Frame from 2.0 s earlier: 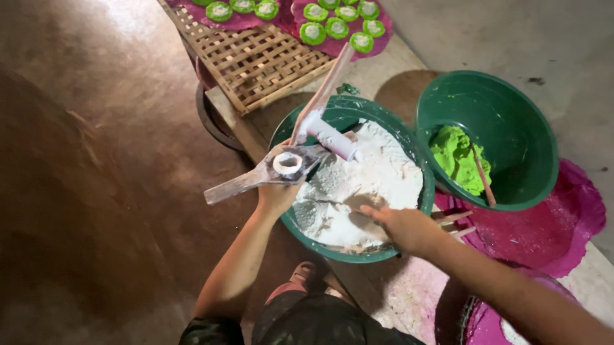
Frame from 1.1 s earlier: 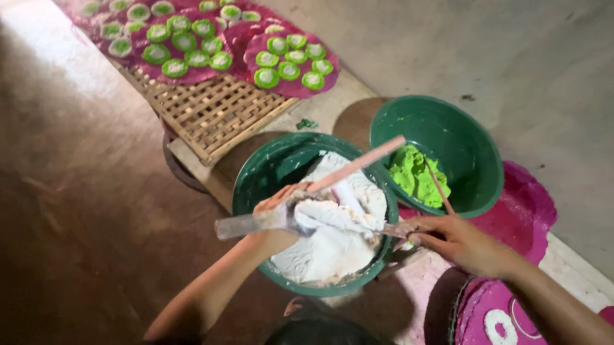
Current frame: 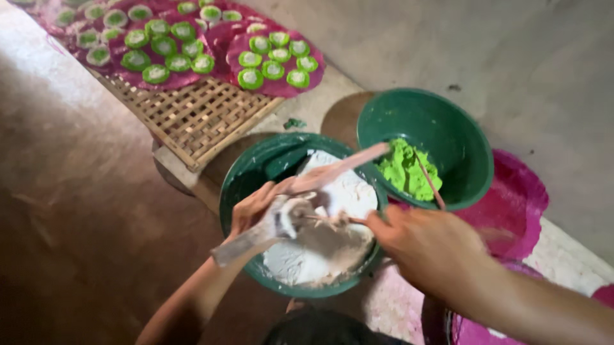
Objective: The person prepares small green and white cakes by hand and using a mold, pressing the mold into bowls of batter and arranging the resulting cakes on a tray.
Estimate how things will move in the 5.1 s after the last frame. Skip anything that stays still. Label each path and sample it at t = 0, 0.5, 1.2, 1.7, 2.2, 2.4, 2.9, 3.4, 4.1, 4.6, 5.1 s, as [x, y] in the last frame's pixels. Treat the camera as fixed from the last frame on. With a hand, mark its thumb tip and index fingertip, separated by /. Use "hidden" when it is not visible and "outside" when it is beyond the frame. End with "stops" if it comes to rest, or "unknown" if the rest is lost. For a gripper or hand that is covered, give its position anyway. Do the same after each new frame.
wooden dough press with brass nozzle: [293, 209] [278, 186] [273, 166] [405, 228] outside outside outside outside outside outside [556, 344]
wooden spatula with white dough: [369, 222] [362, 205] [325, 235] [285, 257] stops
round tray with bright pink mesh liner: [499, 321] [499, 321] [499, 321] [499, 321] [499, 321] [499, 321] outside outside outside stops
left hand: [296, 218]/[293, 182] [288, 195]/[283, 174] [284, 177]/[266, 144] [354, 273]/[372, 258] outside outside [517, 300]/[527, 275] outside/[458, 307] outside/[557, 312] [554, 282]/[564, 282] [507, 255]/[518, 265]
right hand: [401, 244]/[385, 229] [366, 222]/[354, 189] [342, 249]/[332, 225] [468, 247]/[420, 192] outside outside outside outside outside outside outside

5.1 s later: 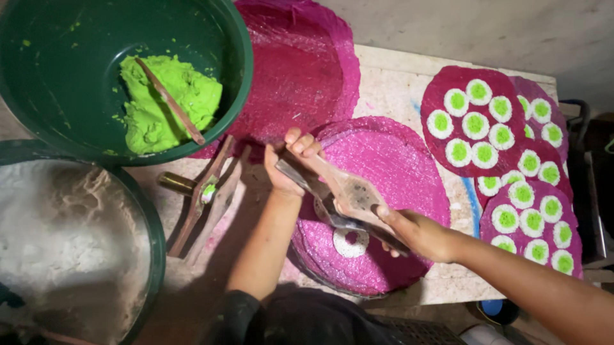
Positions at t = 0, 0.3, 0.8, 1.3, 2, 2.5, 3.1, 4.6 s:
wooden dough press with brass nozzle: [347, 199] [355, 185] [348, 198] [450, 191] [419, 185] [363, 160] [360, 148] [476, 242]
thin plastic ring mold: [328, 209] [328, 209] [333, 206] [339, 202] [354, 171] [351, 173] [351, 173] [375, 163]
left hand: [272, 144]/[288, 147] [286, 133]/[304, 135] [285, 140]/[301, 143] [333, 226]/[345, 174] [373, 161]/[361, 128] [286, 96]/[305, 110] [296, 88]/[311, 103] [392, 204]/[400, 136]
right hand: [384, 207]/[384, 242] [390, 198]/[396, 223] [385, 208]/[386, 237] [505, 218]/[444, 221] [453, 207]/[420, 228] [394, 164]/[397, 198] [391, 162]/[390, 171] [482, 272]/[450, 268]

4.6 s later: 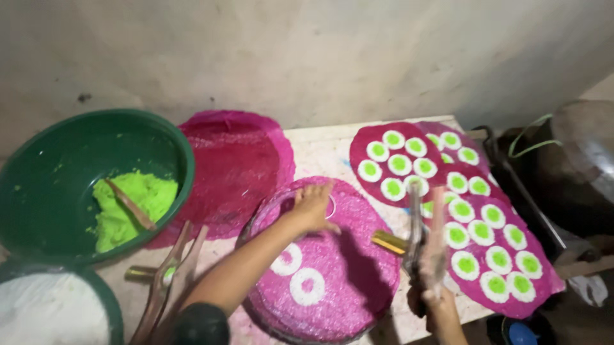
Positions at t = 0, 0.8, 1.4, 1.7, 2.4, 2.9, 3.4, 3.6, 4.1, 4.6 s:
wooden dough press with brass nozzle: [420, 251] [208, 341] outside outside outside outside outside outside outside outside
wooden spatula with white dough: outside outside outside outside outside outside outside outside outside [8, 320]
thin plastic ring mold: [322, 205] [311, 198] stops
left hand: [340, 234]/[332, 177] outside outside outside outside outside outside outside outside outside
right hand: [430, 276]/[410, 282] outside outside outside [140, 273]/[131, 266] outside outside outside outside outside

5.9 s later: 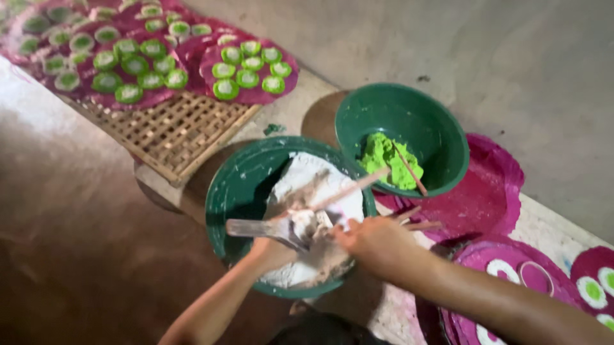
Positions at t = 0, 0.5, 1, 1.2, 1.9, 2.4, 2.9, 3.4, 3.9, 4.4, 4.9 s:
wooden dough press with brass nozzle: [299, 218] [298, 216] [298, 202] [282, 196] [266, 175] [234, 146] [458, 299] outside outside outside outside
wooden spatula with white dough: [379, 230] [369, 232] [384, 211] [382, 213] [340, 215] [315, 249] [281, 221] stops
round tray with bright pink mesh liner: [518, 302] [518, 302] [518, 302] [518, 302] [518, 302] [518, 302] [518, 302] [518, 302] outside [505, 336] [502, 322]
left hand: [309, 235]/[309, 218] [301, 233]/[299, 195] [308, 222]/[299, 183] [285, 203]/[278, 183] [281, 195]/[272, 169] [252, 174]/[251, 165] [404, 309]/[418, 291] outside [589, 311]/[599, 290] [445, 287]/[442, 277] [483, 294]/[469, 256]
right hand: [351, 243]/[336, 228] [346, 239]/[335, 221] [355, 224]/[340, 210] [362, 230]/[345, 212] [342, 225]/[333, 209] [331, 274]/[317, 245] [582, 332]/[570, 261] outside outside outside outside

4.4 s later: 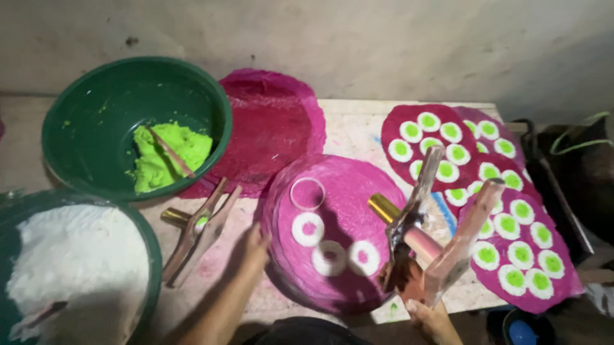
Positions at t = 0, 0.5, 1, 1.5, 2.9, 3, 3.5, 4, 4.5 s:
wooden dough press with brass nozzle: [424, 241] [358, 232] [317, 214] [299, 196] [348, 191] [375, 184] [402, 193] [334, 194] [306, 172]
thin plastic ring mold: [308, 194] [308, 194] [308, 194] [308, 194] [308, 194] [287, 211] [311, 194] [321, 210] [321, 210]
left hand: [274, 232]/[272, 224] [264, 236]/[247, 207] [241, 182]/[255, 167] [227, 161]/[240, 157] [281, 178]/[286, 166] [288, 221]/[281, 179] [306, 209]/[300, 164] [264, 135]/[311, 125] [244, 136]/[257, 141]
right hand: [409, 299]/[407, 281] [385, 287]/[354, 260] [369, 222]/[358, 240] [332, 198]/[343, 228] [377, 196]/[373, 223] [405, 196]/[378, 210] [435, 219]/[392, 221] [373, 207]/[362, 233] [328, 172]/[342, 203]

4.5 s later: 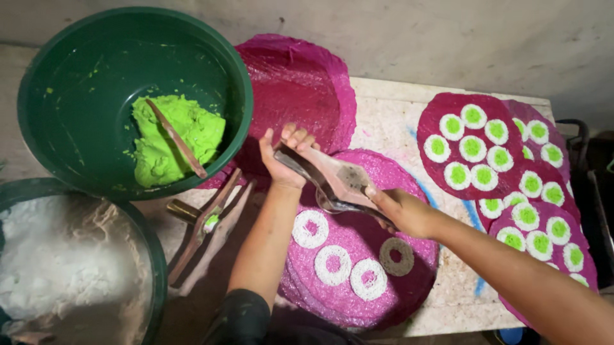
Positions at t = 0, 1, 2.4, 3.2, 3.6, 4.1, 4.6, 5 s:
wooden dough press with brass nozzle: [341, 184] [372, 183] [392, 253] [371, 223] [359, 220] [463, 235] [511, 298] [436, 299]
thin plastic ring mold: [332, 197] [332, 197] [332, 197] [332, 197] [332, 197] [343, 218] [373, 210] [381, 221]
left hand: [267, 132]/[283, 139] [310, 141]/[329, 145] [341, 211]/[357, 197] [303, 172]/[320, 190] [294, 164]/[310, 184] [359, 257]/[351, 201] [383, 243]/[389, 191] [430, 338]/[434, 303]
right hand: [369, 188]/[379, 223] [411, 193]/[411, 214] [433, 264]/[416, 297] [403, 235]/[407, 243] [387, 232]/[388, 240] [502, 272]/[470, 288] [527, 341]/[481, 329] outside/[469, 332]

